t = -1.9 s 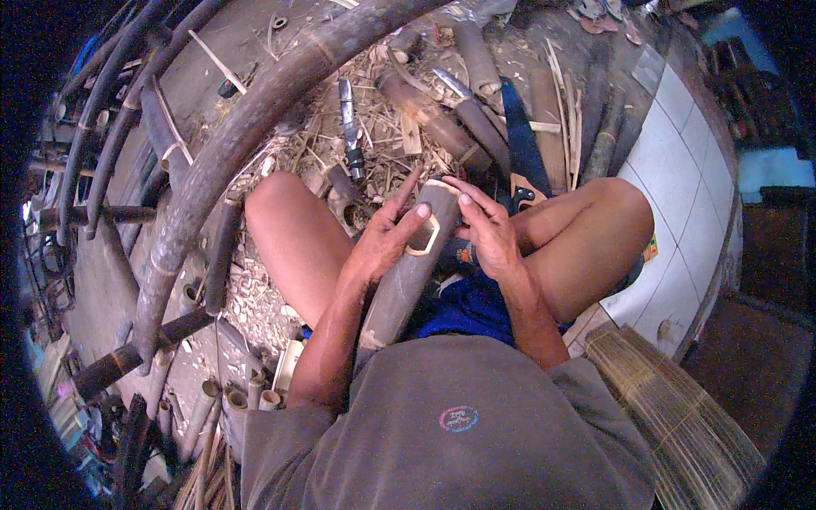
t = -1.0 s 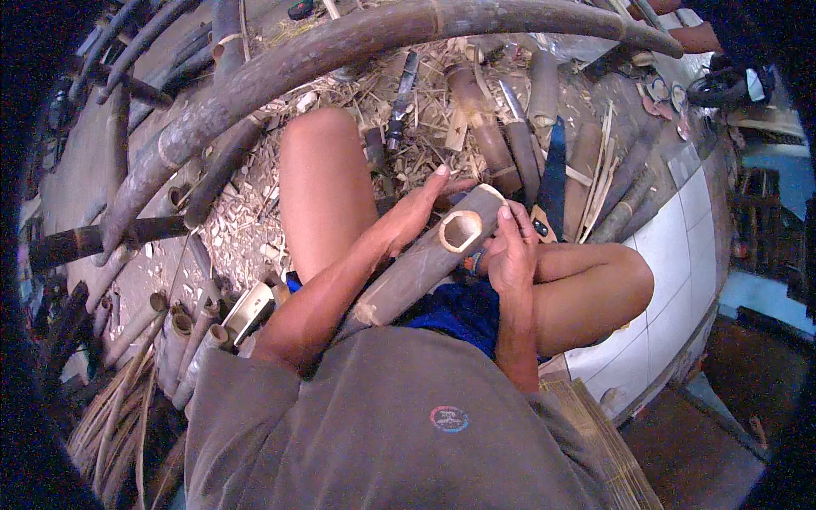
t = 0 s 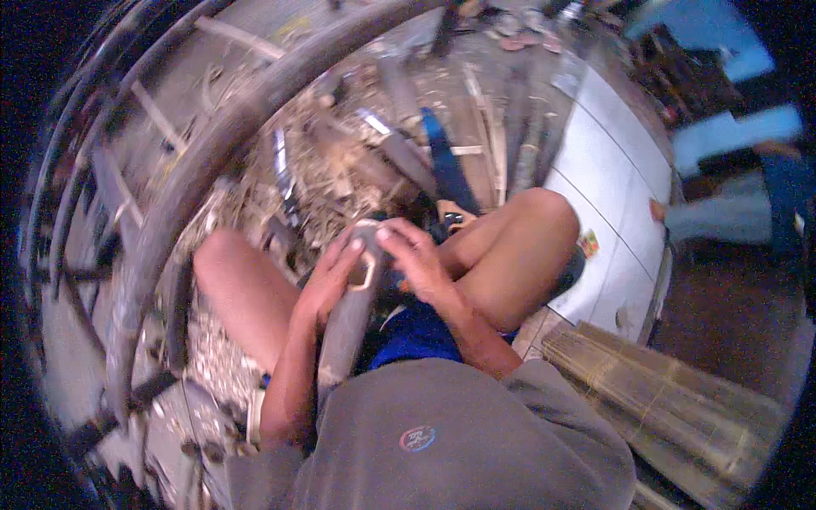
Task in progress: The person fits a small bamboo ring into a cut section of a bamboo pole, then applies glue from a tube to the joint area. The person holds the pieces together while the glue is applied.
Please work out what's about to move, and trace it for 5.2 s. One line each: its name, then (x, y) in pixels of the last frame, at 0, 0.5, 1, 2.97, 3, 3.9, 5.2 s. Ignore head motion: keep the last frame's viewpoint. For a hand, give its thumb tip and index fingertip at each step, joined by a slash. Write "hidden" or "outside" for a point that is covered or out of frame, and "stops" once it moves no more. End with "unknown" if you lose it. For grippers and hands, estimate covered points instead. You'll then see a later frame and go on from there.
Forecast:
short bamboo pole with a cut hole: (347, 312) (347, 306) (341, 311) (359, 326) stops
yellow, orange and white glue box: hidden hidden hidden (316, 224) (318, 222) (329, 249) (346, 249)
left hand: (359, 241)/(359, 225) (347, 243)/(350, 229) (351, 252)/(341, 222) (354, 228)/(337, 191) (353, 229)/(337, 190) (338, 244)/(352, 233) (328, 215)/(332, 229)
right hand: (380, 235)/(374, 230) (463, 223)/(464, 191) (739, 148)/(730, 156) (362, 234)/(365, 185) (359, 235)/(362, 185) (375, 234)/(365, 214) (387, 223)/(367, 207)

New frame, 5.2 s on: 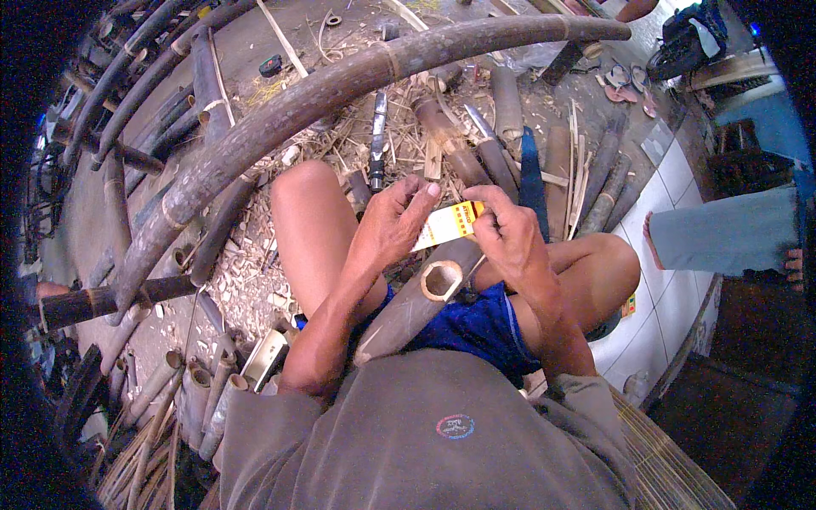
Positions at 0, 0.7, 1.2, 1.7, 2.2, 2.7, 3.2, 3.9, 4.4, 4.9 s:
yellow, orange and white glue box: (447, 223) (453, 209) (438, 212) (399, 186) (413, 167) (412, 169) (418, 173) (423, 181) stops
small white glue bottle: hidden hidden hidden (446, 206) (495, 175) (464, 180) (446, 150) (430, 177) (452, 166) (448, 182)
orange glue cap: hidden hidden hidden (464, 212) (535, 193) (476, 149) (461, 160) (439, 178) (438, 147) (427, 145)
left hand: (435, 187)/(429, 201) (460, 230)/(449, 178) (473, 211)/(458, 185) (431, 179)/(426, 169) (376, 164)/(383, 160) (383, 174)/(391, 167) (397, 179)/(395, 164) (381, 171)/(382, 164) (434, 157)/(429, 147) (423, 142)/(429, 145)
right hand: (486, 215)/(472, 194) (493, 203)/(483, 200) (489, 219)/(476, 202) (467, 222)/(462, 212) (518, 188)/(517, 180) (473, 156)/(462, 148) (438, 159)/(452, 147) (430, 175)/(436, 169) (434, 159)/(444, 109) (443, 175)/(430, 183)

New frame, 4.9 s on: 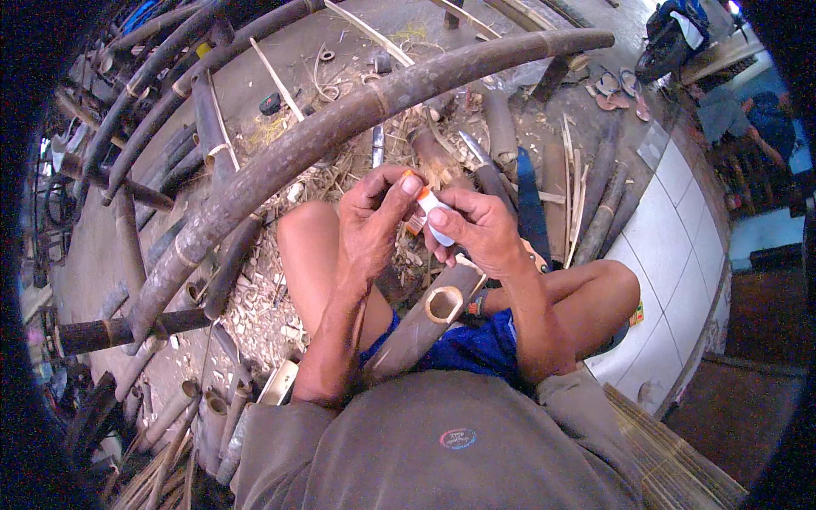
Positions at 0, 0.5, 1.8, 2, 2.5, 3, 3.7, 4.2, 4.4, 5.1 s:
small white glue bottle: (437, 217) (443, 209) (440, 220) (443, 222) (439, 224) (437, 222) (438, 213) (415, 214) (410, 214) (472, 261)
orange glue cap: (416, 184) (422, 179) (460, 207) (461, 209) (456, 208) (473, 196) (691, 250) (607, 335) (579, 313) hidden
left hand: (411, 181)/(418, 182) (421, 172)/(424, 179) (457, 225)/(451, 198) (457, 228)/(454, 202) (456, 228)/(453, 207) (451, 227)/(447, 210) (435, 220)/(444, 204) (415, 214)/(411, 199) (407, 216)/(404, 199) (468, 256)/(465, 240)
right hand: (432, 211)/(422, 218) (450, 202)/(432, 208) (468, 188)/(482, 204) (467, 191)/(480, 205) (469, 203)/(469, 191) (478, 195)/(476, 183) (687, 250)/(687, 241) (608, 335)/(610, 334) (579, 312)/(583, 312) (555, 276)/(571, 256)

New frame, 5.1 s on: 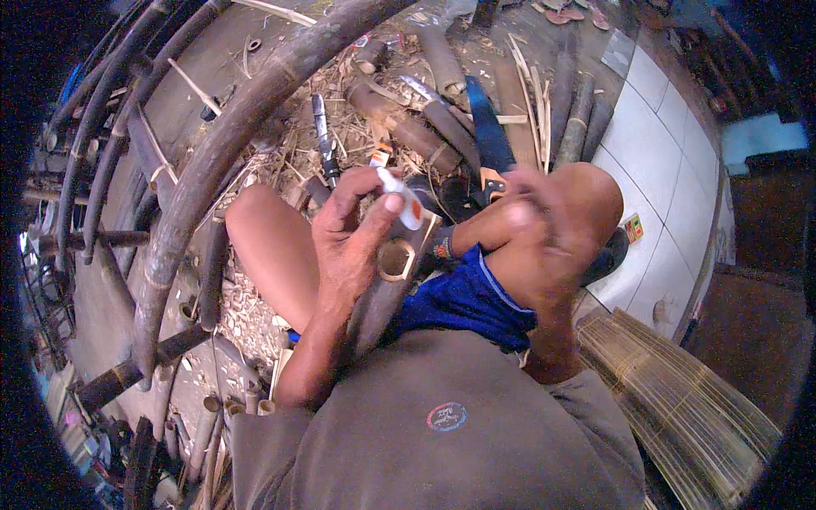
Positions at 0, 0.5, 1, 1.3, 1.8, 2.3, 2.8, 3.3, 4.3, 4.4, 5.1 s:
short bamboo pole with a cut hole: (384, 286) (384, 286) (386, 290) (383, 294) (368, 284) (372, 281) (366, 275) (362, 270) stops
small white glue bottle: (403, 203) (457, 210) (474, 250) (466, 253) (449, 246) (445, 238) (444, 225) (435, 213) (442, 189) (442, 190) (438, 216)
left hand: (396, 199)/(391, 182) (409, 215)/(388, 176) (420, 239)/(408, 193) (409, 230)/(405, 198) (389, 200)/(382, 178) (392, 198)/(383, 178) (384, 191)/(377, 171) stops
right hand: (510, 200)/(527, 173) (457, 230)/(451, 203) (480, 262)/(471, 242) (473, 264)/(465, 246) (457, 254)/(451, 238) (452, 242)/(448, 228) (449, 230)/(448, 216) (441, 217)/(441, 202) (443, 195)/(446, 185) (444, 196)/(447, 186) (440, 223)/(443, 210)

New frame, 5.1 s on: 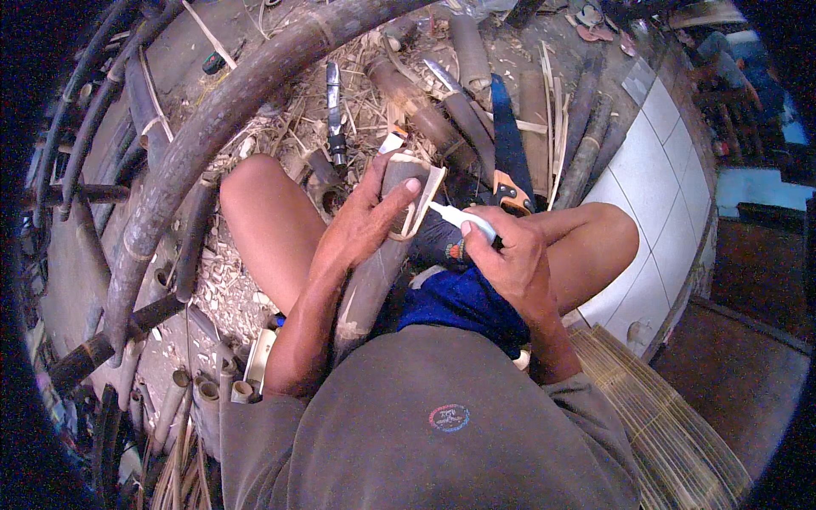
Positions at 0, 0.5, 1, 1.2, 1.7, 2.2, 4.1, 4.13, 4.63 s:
small white glue bottle: (465, 221) (467, 217) (476, 196) (477, 194) (474, 207) (467, 214) (451, 182) stops
left hand: (415, 182)/(401, 155) (414, 182)/(400, 154) (416, 183)/(400, 154) (416, 186)/(399, 156) (417, 184)/(400, 156) (414, 187)/(398, 156) (407, 211)/(404, 153) (407, 211)/(404, 152) (411, 199)/(404, 147)
right hand: (468, 229)/(470, 215) (472, 222)/(472, 209) (480, 203)/(481, 193) (480, 199)/(481, 189) (478, 208)/(479, 198) (475, 215)/(473, 205) (467, 185)/(450, 179) stops

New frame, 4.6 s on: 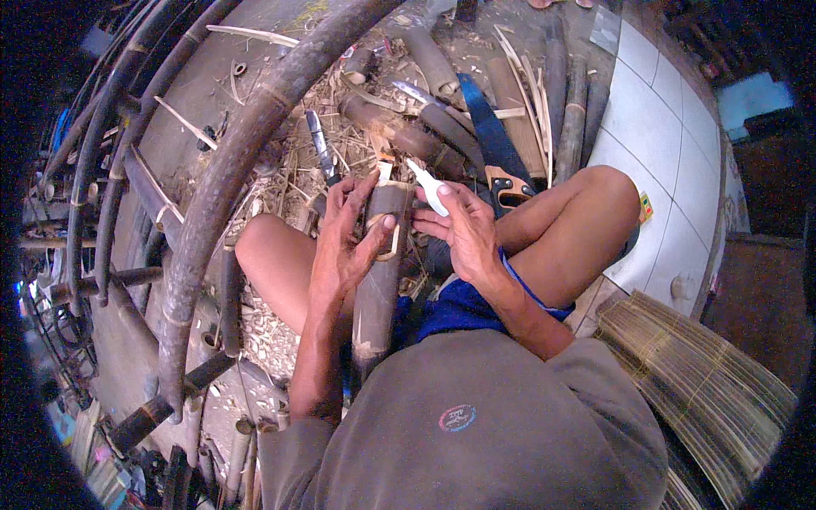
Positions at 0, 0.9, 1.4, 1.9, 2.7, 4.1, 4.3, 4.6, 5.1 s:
short bamboo pole with a cut hole: (381, 277) (377, 275) (376, 275) (376, 276) (370, 278) (360, 275) (362, 274) (361, 278) (354, 281)
small white glue bottle: (432, 190) (428, 188) (428, 189) (430, 189) (425, 194) (414, 189) (418, 184) (420, 182) (425, 191)
left hand: (393, 220)/(375, 175) (389, 223)/(398, 177) (391, 221)/(397, 180) (391, 215)/(394, 180) (380, 208)/(378, 180) (360, 186)/(362, 163) (362, 187)/(362, 163) (363, 192)/(368, 175) (357, 193)/(376, 181)
right hand: (445, 187)/(430, 185) (441, 187)/(426, 185) (441, 187)/(425, 186) (442, 188)/(426, 184) (439, 191)/(422, 187) (418, 193)/(413, 183) (421, 187)/(416, 178) (426, 185)/(419, 177) (429, 193)/(421, 184)

